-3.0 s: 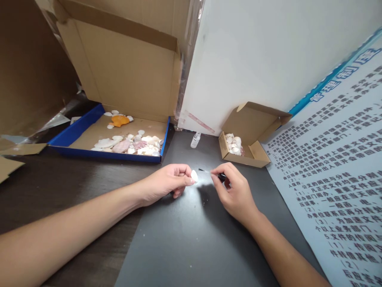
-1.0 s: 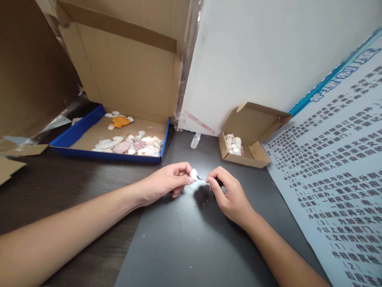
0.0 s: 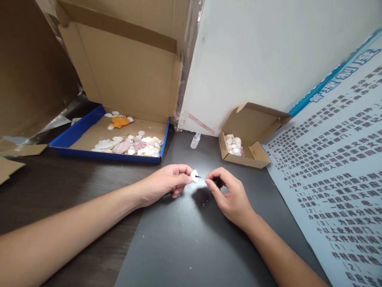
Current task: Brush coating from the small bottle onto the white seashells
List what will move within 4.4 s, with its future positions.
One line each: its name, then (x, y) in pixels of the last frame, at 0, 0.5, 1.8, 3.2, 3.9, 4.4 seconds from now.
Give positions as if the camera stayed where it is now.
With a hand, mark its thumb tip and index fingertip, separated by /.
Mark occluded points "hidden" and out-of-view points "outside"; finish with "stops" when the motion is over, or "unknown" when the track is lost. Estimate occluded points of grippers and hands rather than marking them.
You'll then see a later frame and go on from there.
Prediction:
black bottle cap with brush: (213, 181) (214, 181) (215, 182) (218, 181) (220, 161) (218, 115)
right hand: (209, 181)/(209, 185) (210, 181)/(211, 184) (210, 181)/(209, 184) (211, 179)/(212, 188) (215, 157)/(215, 161) (215, 118)/(215, 120)

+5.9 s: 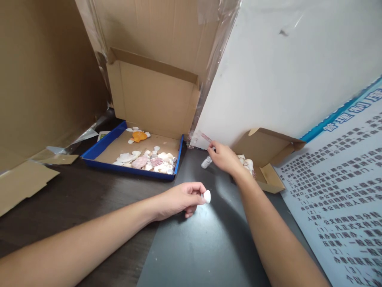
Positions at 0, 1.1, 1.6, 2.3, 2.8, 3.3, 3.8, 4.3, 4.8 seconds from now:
small white seashell: (207, 196) (204, 188) (205, 188) (206, 190) (207, 190) (208, 193) (209, 194) stops
black bottle cap with brush: (214, 149) (235, 144) (227, 196) (230, 202) (226, 205) (233, 200) (227, 202) (231, 204) (232, 201)
left hand: (212, 201)/(205, 199) (208, 193)/(201, 191) (210, 192)/(204, 192) (210, 196)/(202, 195) (211, 196)/(205, 196) (211, 199)/(206, 199) (211, 199)/(206, 200) (211, 201)/(203, 201) (212, 201)/(207, 203)
right hand: (209, 148)/(208, 152) (229, 136)/(224, 141) (227, 189)/(221, 190) (226, 201)/(222, 197) (221, 206)/(219, 206) (226, 200)/(224, 201) stops

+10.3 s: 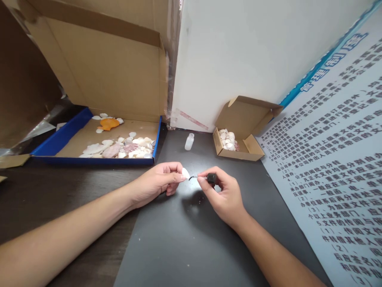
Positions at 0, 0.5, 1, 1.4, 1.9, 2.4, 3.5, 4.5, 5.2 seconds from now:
small white seashell: (185, 174) (186, 175) (186, 175) (187, 177) (188, 179) (187, 178) (187, 179) (189, 180) (189, 182)
left hand: (189, 178)/(181, 181) (189, 179)/(181, 181) (190, 179)/(181, 181) (190, 180)/(182, 183) (190, 184)/(182, 185) (190, 182)/(185, 184) (190, 183)/(184, 183) (194, 184)/(188, 187) (194, 185)/(188, 187)

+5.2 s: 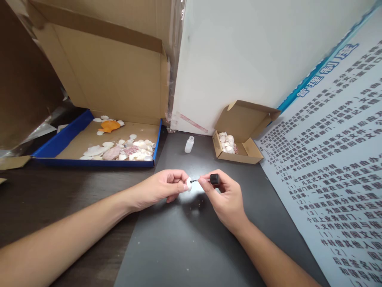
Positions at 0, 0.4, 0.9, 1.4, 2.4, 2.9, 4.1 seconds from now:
left hand: (194, 187)/(188, 190) (193, 187)/(187, 189) (190, 186)/(184, 188) (186, 187)/(183, 188) (186, 187)/(181, 187) (189, 188)/(182, 189) (193, 190)/(183, 191)

